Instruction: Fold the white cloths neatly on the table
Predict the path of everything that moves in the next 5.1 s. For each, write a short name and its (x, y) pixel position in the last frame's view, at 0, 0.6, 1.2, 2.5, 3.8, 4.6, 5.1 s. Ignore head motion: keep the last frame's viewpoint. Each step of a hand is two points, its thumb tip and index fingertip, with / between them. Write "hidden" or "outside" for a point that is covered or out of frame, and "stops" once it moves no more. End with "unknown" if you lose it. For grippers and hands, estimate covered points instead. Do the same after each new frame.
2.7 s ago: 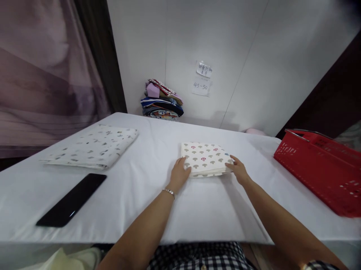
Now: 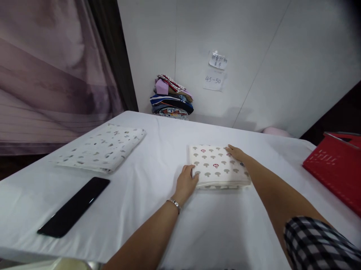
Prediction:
left hand: (196, 175)/(196, 167) (194, 174)/(195, 166) (185, 167)/(185, 161) (205, 182)/(208, 178) (205, 185)/(208, 184) (203, 184)/(204, 186) (206, 190)/(205, 191)
right hand: (225, 147)/(227, 146) (236, 161)/(238, 162) (238, 178)/(241, 172) (228, 184)/(222, 181) (225, 194)/(219, 192) (224, 193)/(220, 195) (226, 200)/(219, 199)

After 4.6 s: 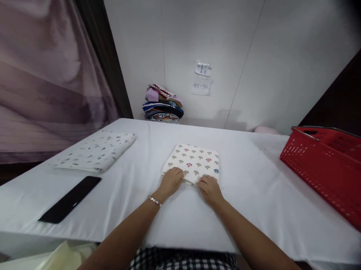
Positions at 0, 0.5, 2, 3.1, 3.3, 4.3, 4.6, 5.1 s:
white cloth with mushroom print: (193, 163) (193, 165) (198, 166) (210, 162) (210, 176) (202, 183) (202, 185) (203, 186)
left hand: (183, 178)/(184, 180) (184, 182)/(184, 183) (173, 182)/(180, 171) (187, 149)/(186, 143) (188, 161)/(190, 164) (180, 176)/(177, 175) (181, 175)/(176, 176) (179, 174)/(176, 178)
right hand: (200, 184)/(197, 187) (200, 189)/(195, 189) (220, 177)/(224, 167) (248, 165)/(243, 159) (247, 165)/(235, 161) (211, 159)/(211, 153) (198, 153)/(198, 148) (198, 155)/(192, 156)

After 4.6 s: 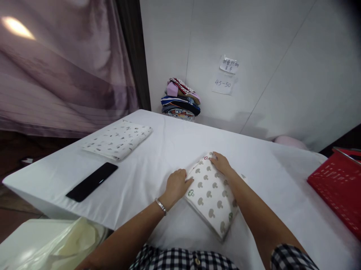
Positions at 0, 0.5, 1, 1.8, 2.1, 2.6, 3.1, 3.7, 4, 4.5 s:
white cloth with mushroom print: (212, 194) (212, 195) (210, 195) (213, 194) (211, 194) (213, 189) (219, 186) (216, 183) (220, 184) (225, 181)
left hand: (191, 180)/(186, 179) (190, 178)/(186, 181) (185, 173)/(183, 178) (200, 182)/(197, 169) (200, 181)/(197, 169) (199, 176)/(194, 166) (196, 172)/(195, 175) (196, 173)/(195, 176) (198, 175)/(197, 179) (205, 181)/(203, 183)
right hand: (211, 158)/(212, 152) (211, 160)/(205, 160) (209, 155)/(205, 155) (202, 163)/(202, 155) (204, 159)/(205, 152) (228, 168)/(229, 167) (241, 171)/(248, 165) (228, 197)/(229, 186) (239, 190)/(246, 181) (212, 199)/(212, 185)

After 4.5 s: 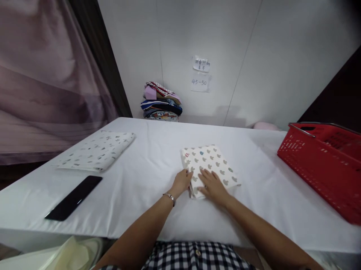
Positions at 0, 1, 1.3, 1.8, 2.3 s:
left hand: (192, 172)/(191, 176) (196, 163)/(192, 167) (198, 165)/(194, 164) (194, 165)/(194, 166) (206, 163)/(194, 156)
right hand: (200, 187)/(198, 175) (225, 165)/(230, 158) (220, 165)/(222, 164) (229, 165)/(224, 161) (216, 172)/(215, 164)

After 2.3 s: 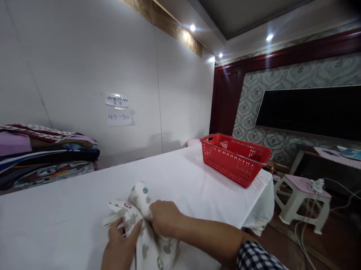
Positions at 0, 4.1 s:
left hand: (139, 219)/(121, 219) outside

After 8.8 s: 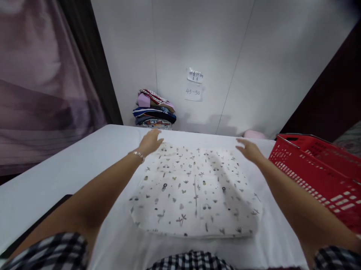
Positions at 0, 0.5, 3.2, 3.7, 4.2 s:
white cloth with flamingo and palm print: (196, 189) (194, 189) (188, 190) (188, 186) (192, 189)
left hand: (162, 140)/(161, 133) (153, 225)/(159, 212) unknown
right hand: (237, 146)/(237, 140) (259, 207)/(258, 204) (254, 203)/(257, 194) (262, 201)/(260, 188) (254, 198)/(250, 185)

